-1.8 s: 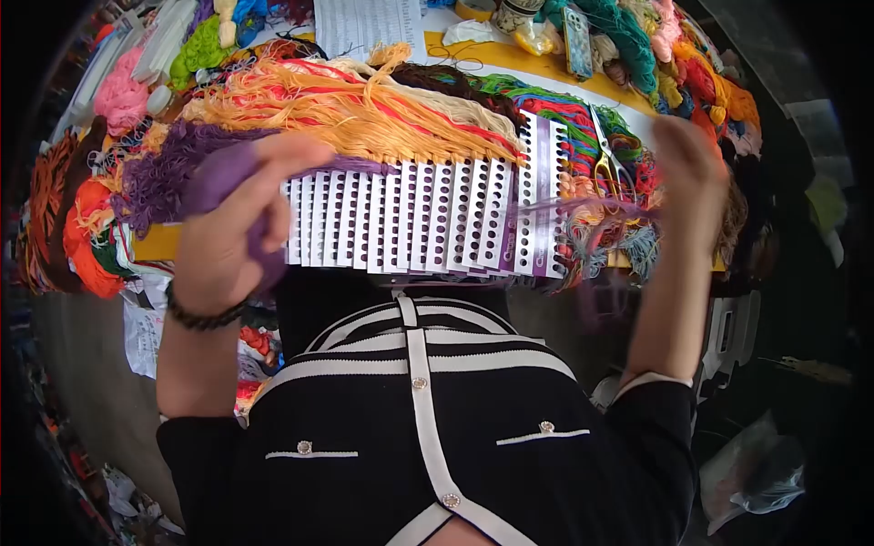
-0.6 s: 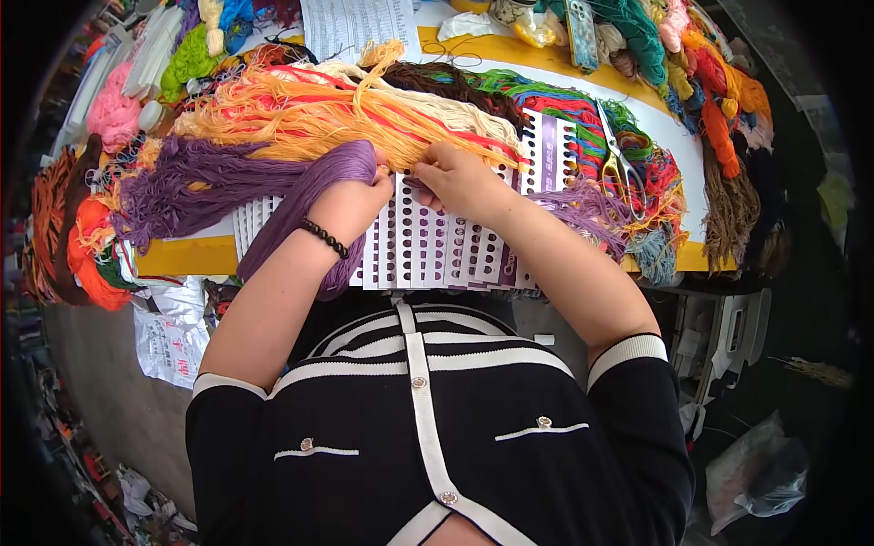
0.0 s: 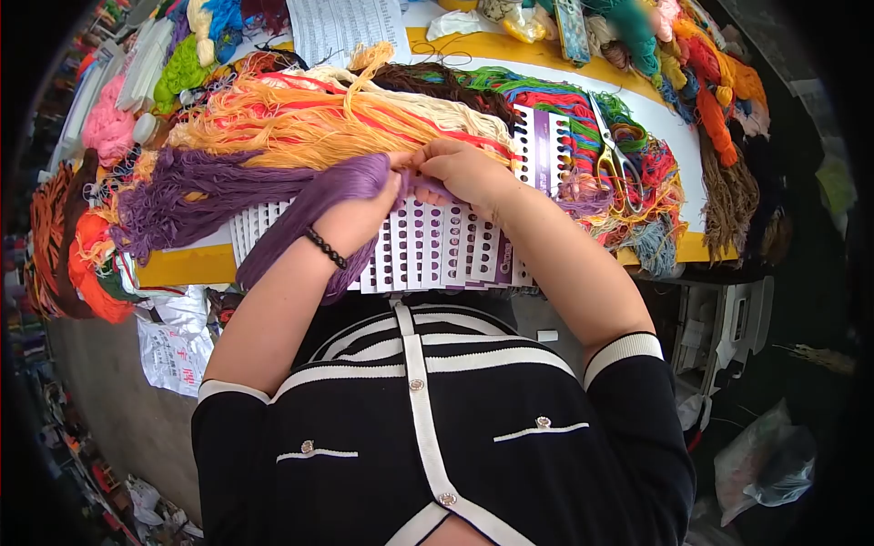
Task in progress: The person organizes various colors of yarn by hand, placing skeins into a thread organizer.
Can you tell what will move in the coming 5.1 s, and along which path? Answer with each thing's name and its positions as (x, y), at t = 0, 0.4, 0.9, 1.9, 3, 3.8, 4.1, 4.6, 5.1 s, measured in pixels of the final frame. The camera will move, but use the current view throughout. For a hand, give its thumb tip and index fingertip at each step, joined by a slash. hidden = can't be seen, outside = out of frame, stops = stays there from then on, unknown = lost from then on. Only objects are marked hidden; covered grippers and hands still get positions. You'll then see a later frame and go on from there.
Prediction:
purple yarn skein: (352, 177) (273, 183) (186, 230) (238, 283) (247, 289) (234, 288) (220, 288) (246, 286) (239, 285)
left hand: (397, 174)/(404, 162) (280, 153)/(296, 142) (180, 203)/(191, 186) (272, 283)/(284, 249) (291, 294)/(289, 240) (266, 272)/(280, 261) (244, 267)/(256, 251) (284, 283)/(285, 240) (273, 278)/(285, 251)
right hand: (421, 170)/(414, 170) (422, 178)/(413, 178) (404, 186)/(402, 181) (290, 269)/(281, 271) (282, 278)/(280, 281) (278, 282)/(273, 277) (292, 244)/(291, 246) (283, 276)/(284, 281) (278, 283)/(271, 278)

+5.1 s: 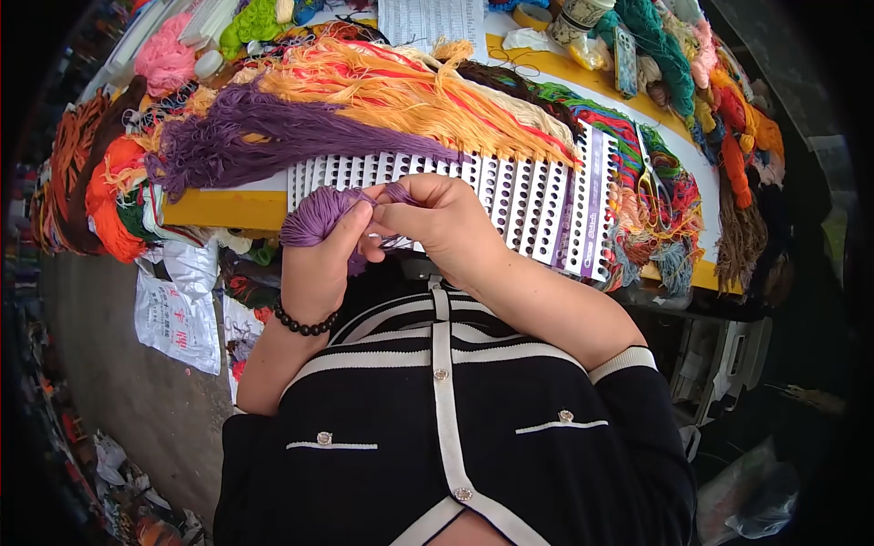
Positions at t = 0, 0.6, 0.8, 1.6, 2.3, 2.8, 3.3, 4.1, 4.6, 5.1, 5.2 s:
purple yarn skein: (320, 216) (318, 217) (326, 218) (281, 231) (197, 300) (389, 221) (284, 159) (442, 142) (424, 134) (437, 127) (447, 138)
left hand: (363, 214)/(378, 192) (358, 221)/(377, 197) (370, 222)/(382, 187) (227, 222)/(231, 180) (134, 277)/(136, 261) (455, 231)/(455, 255) (352, 166)/(373, 137) (493, 163)/(490, 155) (467, 161)/(464, 148) (494, 144)/(494, 127) (499, 156)/(502, 134)
right hand: (380, 213)/(370, 209) (383, 201)/(373, 201) (377, 218)/(376, 221) (493, 146)/(487, 154) (731, 152)/(726, 143) (479, 244)/(473, 233) (776, 169)/(767, 172) (509, 160)/(507, 177) (509, 157)/(505, 167) (521, 161)/(511, 160) (526, 154)/(518, 154)

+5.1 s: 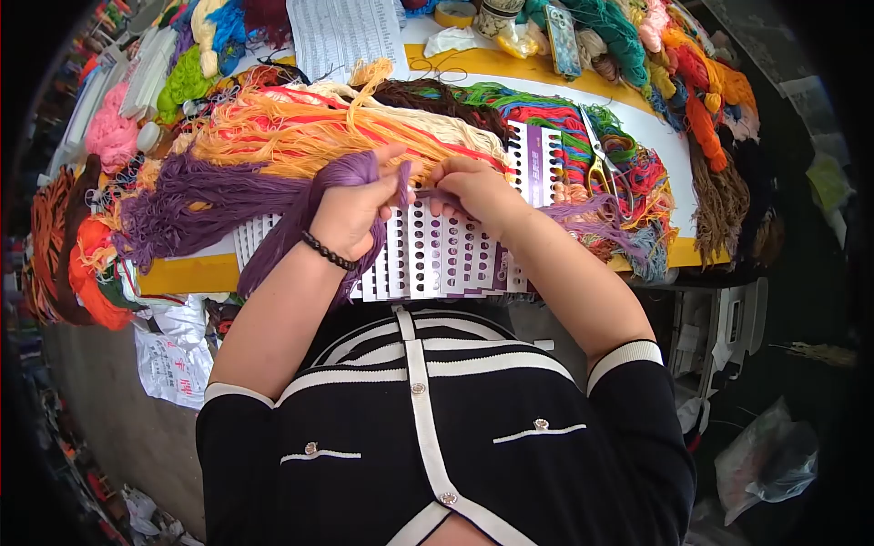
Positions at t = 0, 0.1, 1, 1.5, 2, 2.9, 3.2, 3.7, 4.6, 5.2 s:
purple yarn skein: (344, 173) (359, 179) (188, 224) (267, 276) (247, 276) (254, 279) (247, 281) (243, 281) (257, 279) (251, 281)
left hand: (403, 177)/(406, 156) (414, 187)/(418, 159) (179, 184)/(194, 167) (313, 287)/(320, 233) (282, 281)/(297, 244) (291, 284)/(303, 239) (285, 272)/(301, 248) (266, 260)/(284, 251) (291, 279)/(307, 246) (286, 281)/(301, 243)
right hand: (443, 184)/(433, 184) (447, 175)/(438, 177) (419, 193)/(419, 190) (304, 275)/(303, 287) (304, 274)/(298, 274) (297, 270)/(294, 275) (297, 271)/(292, 268) (305, 261)/(303, 262) (299, 274)/(296, 275) (302, 259)/(304, 269)

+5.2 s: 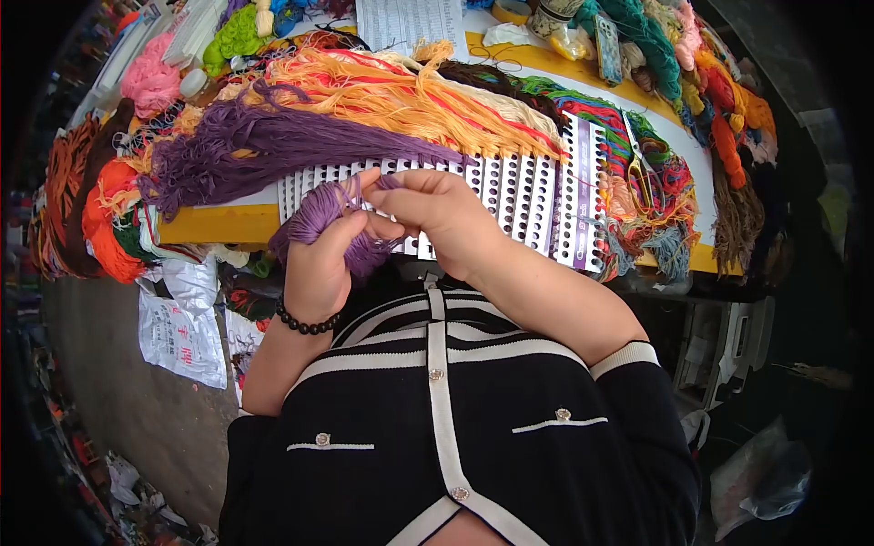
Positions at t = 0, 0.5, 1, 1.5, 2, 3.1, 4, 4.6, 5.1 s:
purple yarn skein: (317, 214) (298, 219) (225, 269) (405, 168) (444, 142) (460, 151) (334, 179) (281, 223) (245, 216)
left hand: (357, 218)/(377, 183) (308, 195)/(329, 179) (104, 270)/(107, 256) (439, 148)/(456, 149) (497, 160)/(493, 153) (498, 157)/(505, 140) (369, 180)/(383, 153) (327, 234)/(343, 193) (277, 227)/(293, 182)
right hand: (383, 196)/(381, 207) (440, 163)/(441, 156) (753, 176)/(748, 174) (531, 172)/(528, 173) (511, 160)/(509, 179) (522, 154)/(515, 155) (442, 173)/(439, 173) (333, 219)/(329, 224) (294, 206)/(289, 204)

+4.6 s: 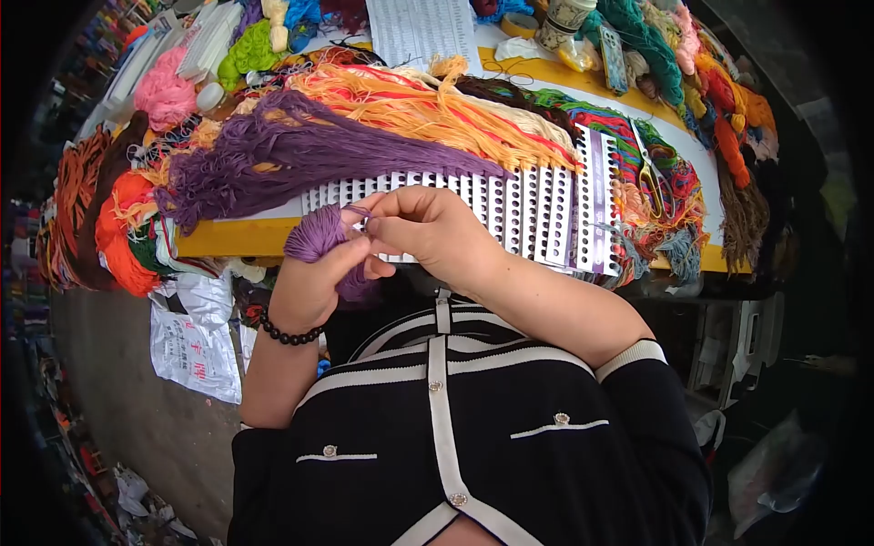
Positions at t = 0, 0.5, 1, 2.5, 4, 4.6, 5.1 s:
purple yarn skein: (317, 233) (277, 228) (254, 221) (244, 227) (246, 233) (244, 274) (222, 263)
left hand: (363, 244)/(378, 205) (311, 238)/(326, 194) (281, 229)/(307, 189) (272, 227)/(294, 198) (271, 224)/(294, 199) (145, 263)/(145, 247) (186, 210)/(192, 196)
right hand: (372, 229)/(367, 234) (330, 217)/(324, 215) (291, 218)/(281, 213) (282, 218)/(275, 224) (278, 227)/(270, 224) (686, 97)/(680, 99) (764, 151)/(764, 148)

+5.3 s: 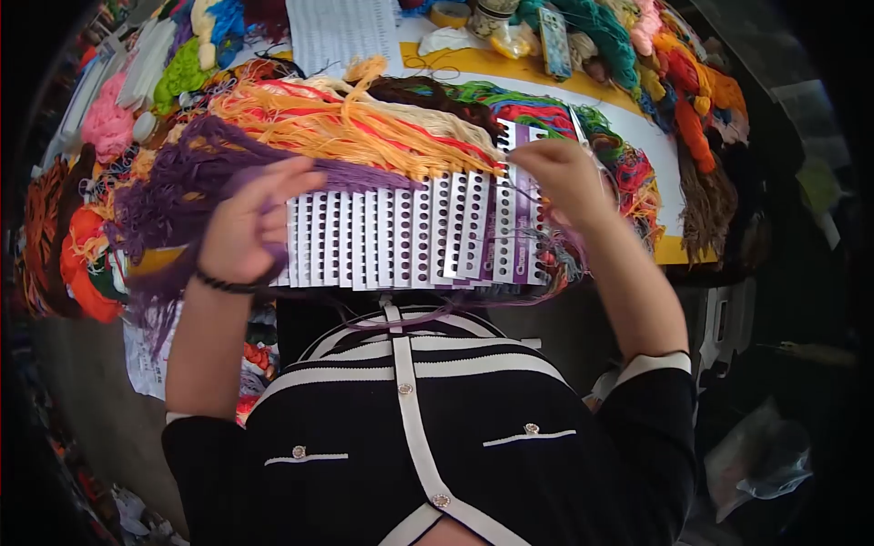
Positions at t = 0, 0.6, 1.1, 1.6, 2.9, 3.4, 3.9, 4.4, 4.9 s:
purple yarn skein: (246, 191) (381, 165) (379, 165) (393, 165) (288, 216) (279, 229) (273, 228) (279, 233) (281, 238)
left hand: (275, 181)/(301, 167) (441, 181)/(439, 171) (420, 186)/(415, 169) (447, 174)/(451, 152) (327, 228)/(344, 185) (315, 242)/(335, 201) (308, 219)/(331, 206) (318, 237)/(332, 204) (321, 239)/(334, 209)
right hand: (523, 155)/(520, 157) (456, 178)/(458, 201) (458, 181)/(456, 186) (472, 172)/(465, 173) (352, 220)/(345, 227) (339, 234)/(327, 235) (346, 229)/(331, 226) (346, 222)/(333, 223) (342, 232)/(334, 226)

